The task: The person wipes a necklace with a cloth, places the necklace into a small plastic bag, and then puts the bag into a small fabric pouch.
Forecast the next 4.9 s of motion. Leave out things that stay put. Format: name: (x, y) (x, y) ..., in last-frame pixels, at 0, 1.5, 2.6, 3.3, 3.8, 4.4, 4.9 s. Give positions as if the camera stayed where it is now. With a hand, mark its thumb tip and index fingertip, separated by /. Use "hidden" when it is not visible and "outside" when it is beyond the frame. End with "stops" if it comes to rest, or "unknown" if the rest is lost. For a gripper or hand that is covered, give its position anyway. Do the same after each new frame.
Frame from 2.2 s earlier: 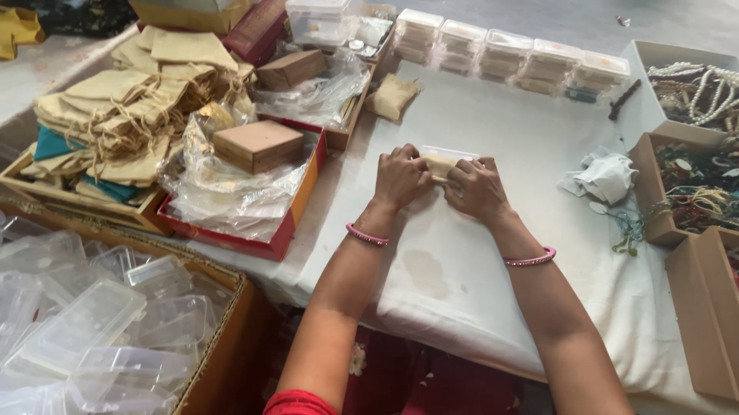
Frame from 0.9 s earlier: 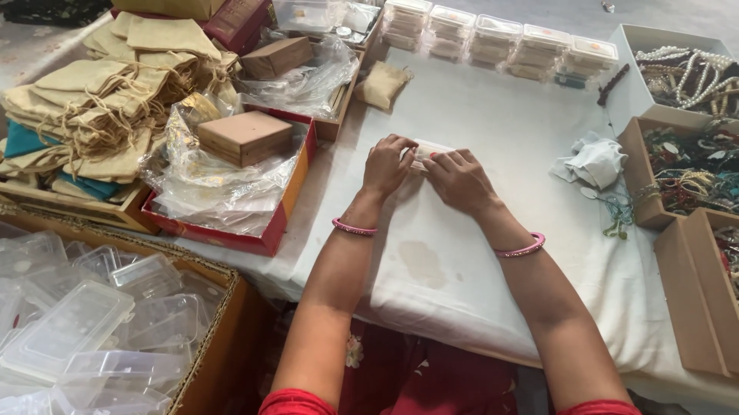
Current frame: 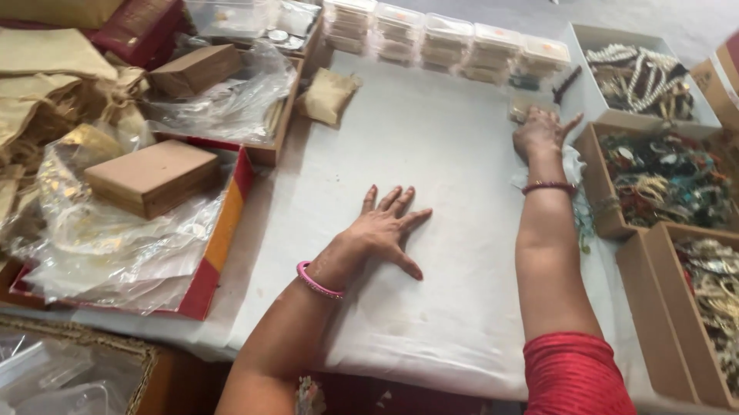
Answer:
white wiping cloth: (572, 171) (572, 171) (572, 171) (405, 190) (448, 172) (467, 158) (468, 165)
left hand: (415, 282)/(427, 208) (430, 230)/(422, 194) (388, 192)/(378, 186) (381, 190)/(375, 185) (384, 188)/(380, 182) (397, 202)/(396, 198) (394, 197)/(393, 198)
right hand: (529, 127)/(530, 109) (641, 127)/(642, 119) (481, 169)/(500, 157) (391, 216)/(385, 187) (420, 186)/(435, 178) (456, 170)/(448, 158) (466, 177)/(457, 171)

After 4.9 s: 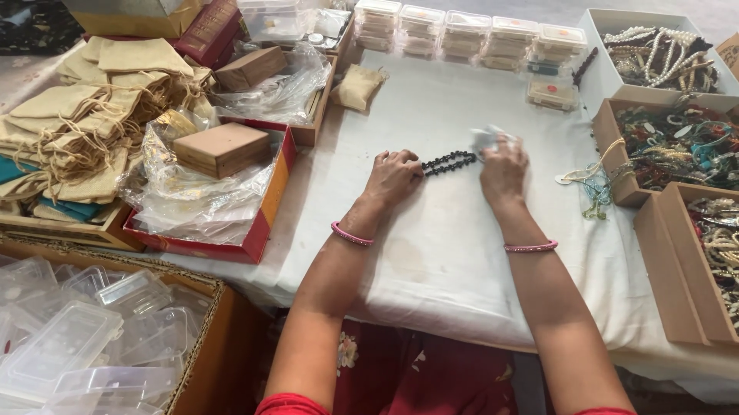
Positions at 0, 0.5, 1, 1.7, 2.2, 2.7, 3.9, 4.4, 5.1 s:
black beaded necklace: (447, 164) (431, 171) hidden hidden hidden (444, 165) (443, 171) stops
white wiping cloth: (491, 141) (438, 149) (424, 156) (427, 158) (424, 157) (473, 146) (478, 150) (459, 148) (476, 144)
right hand: (491, 158)/(483, 153) (442, 166)/(439, 158) (451, 166)/(429, 155) (447, 167)/(429, 160) (459, 159)/(440, 148) (481, 153)/(482, 152) (482, 159)/(479, 155) (468, 159)/(459, 152) (476, 155)/(473, 150)

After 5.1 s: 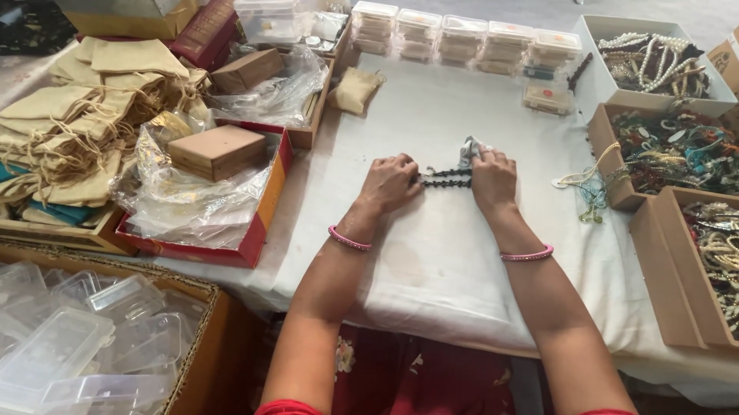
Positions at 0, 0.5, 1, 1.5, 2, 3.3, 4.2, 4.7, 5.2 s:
black beaded necklace: (446, 179) (442, 182) (438, 179) (433, 176) (423, 173) (427, 171) (432, 173) (435, 165) (431, 174)
white wiping cloth: (473, 151) (455, 156) (419, 169) (451, 139) (463, 152) (457, 152) (458, 140) (473, 149) (447, 157)
left hand: (420, 184)/(413, 174) (425, 188)/(420, 182) (421, 177)/(412, 159) (408, 174)/(403, 163) (399, 168)/(392, 165) (402, 171)/(392, 171) (404, 174)/(393, 172) (415, 166)/(392, 164) (412, 173)/(403, 172)
right hand: (474, 162)/(470, 157) (465, 166)/(456, 161) (437, 183)/(426, 174) (463, 159)/(453, 153) (471, 163)/(462, 156) (467, 160)/(455, 157) (467, 167)/(458, 154) (480, 157)/(474, 153) (454, 169)/(444, 164)

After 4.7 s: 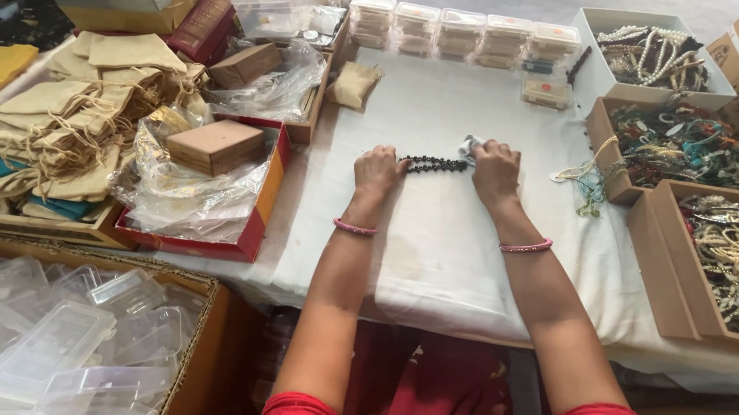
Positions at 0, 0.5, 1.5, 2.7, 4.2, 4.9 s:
black beaded necklace: (434, 164) (429, 172) hidden hidden (415, 177) (424, 178)
white wiping cloth: (471, 148) (446, 156) (423, 167) (429, 164) (428, 173) (431, 155)
left hand: (414, 165)/(391, 164) (411, 172)/(402, 170) (412, 172)/(407, 167) (409, 168)/(409, 167) (425, 190)/(414, 178) (423, 181)/(420, 170)
right hand: (479, 155)/(472, 151) (452, 168)/(443, 163) (440, 173)/(428, 165) (443, 170)/(434, 164) (449, 172)/(437, 165) (447, 169)/(438, 158)

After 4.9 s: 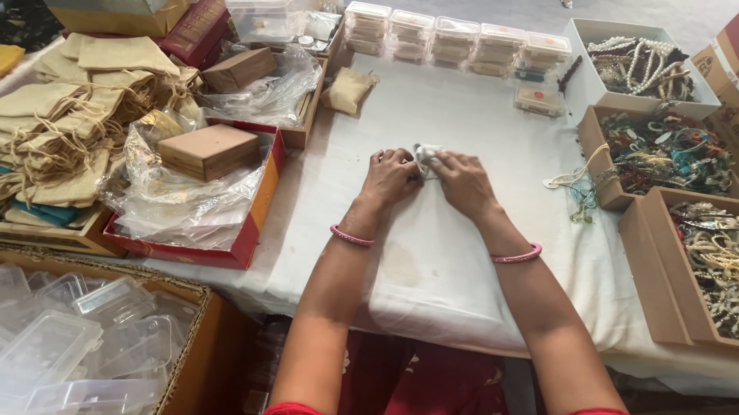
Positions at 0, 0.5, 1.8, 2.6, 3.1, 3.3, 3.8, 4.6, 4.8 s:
black beaded necklace: (420, 180) (426, 181) (439, 175) (409, 175) (426, 175) (434, 175) (424, 178) (442, 175) (467, 171)
white wiping cloth: (427, 158) (433, 160) (452, 142) (424, 173) (419, 172) (460, 156) (440, 171) (470, 144) (418, 166)
right hand: (443, 172)/(435, 161) (447, 174)/(435, 168) (464, 162)/(452, 152) (441, 177)/(424, 168) (439, 175)/(424, 165) (462, 168)/(457, 162) (452, 170)/(448, 169) (475, 156)/(470, 147) (438, 178)/(424, 167)

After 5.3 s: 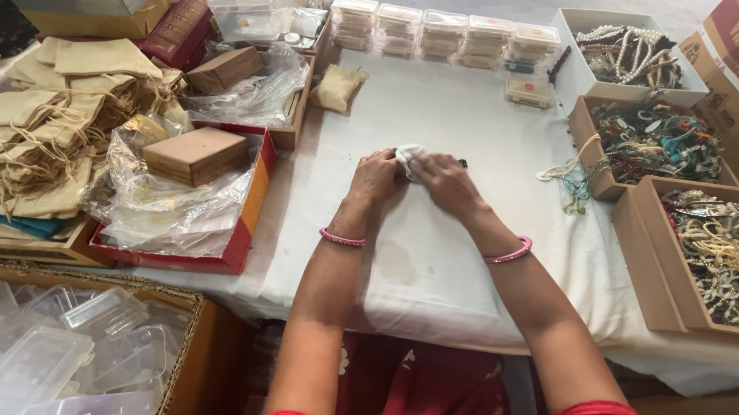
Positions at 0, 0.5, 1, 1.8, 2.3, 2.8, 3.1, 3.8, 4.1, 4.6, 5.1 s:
black beaded necklace: (460, 164) (431, 169) (424, 166) (413, 161) (417, 163) (417, 169) (421, 169) (417, 156) stops
white wiping cloth: (410, 159) (496, 141) (501, 158) stops
left hand: (406, 179)/(403, 171) (405, 180)/(402, 173) (412, 154)/(410, 154) (410, 156)/(414, 129) (406, 168)/(419, 133) (417, 163)/(414, 156) (425, 160)/(425, 165) (415, 163)/(423, 145) (412, 165)/(413, 142) (413, 161)/(415, 142) (419, 165)/(415, 155)
right hand: (429, 173)/(419, 161) (459, 147)/(463, 138) (415, 164)/(415, 156) (419, 164)/(423, 152) (418, 174)/(417, 160) (430, 158)/(425, 148) (434, 155)/(433, 146) (420, 172)/(424, 150) (421, 168)/(431, 150) (416, 172)/(427, 155) (424, 168)/(429, 157)

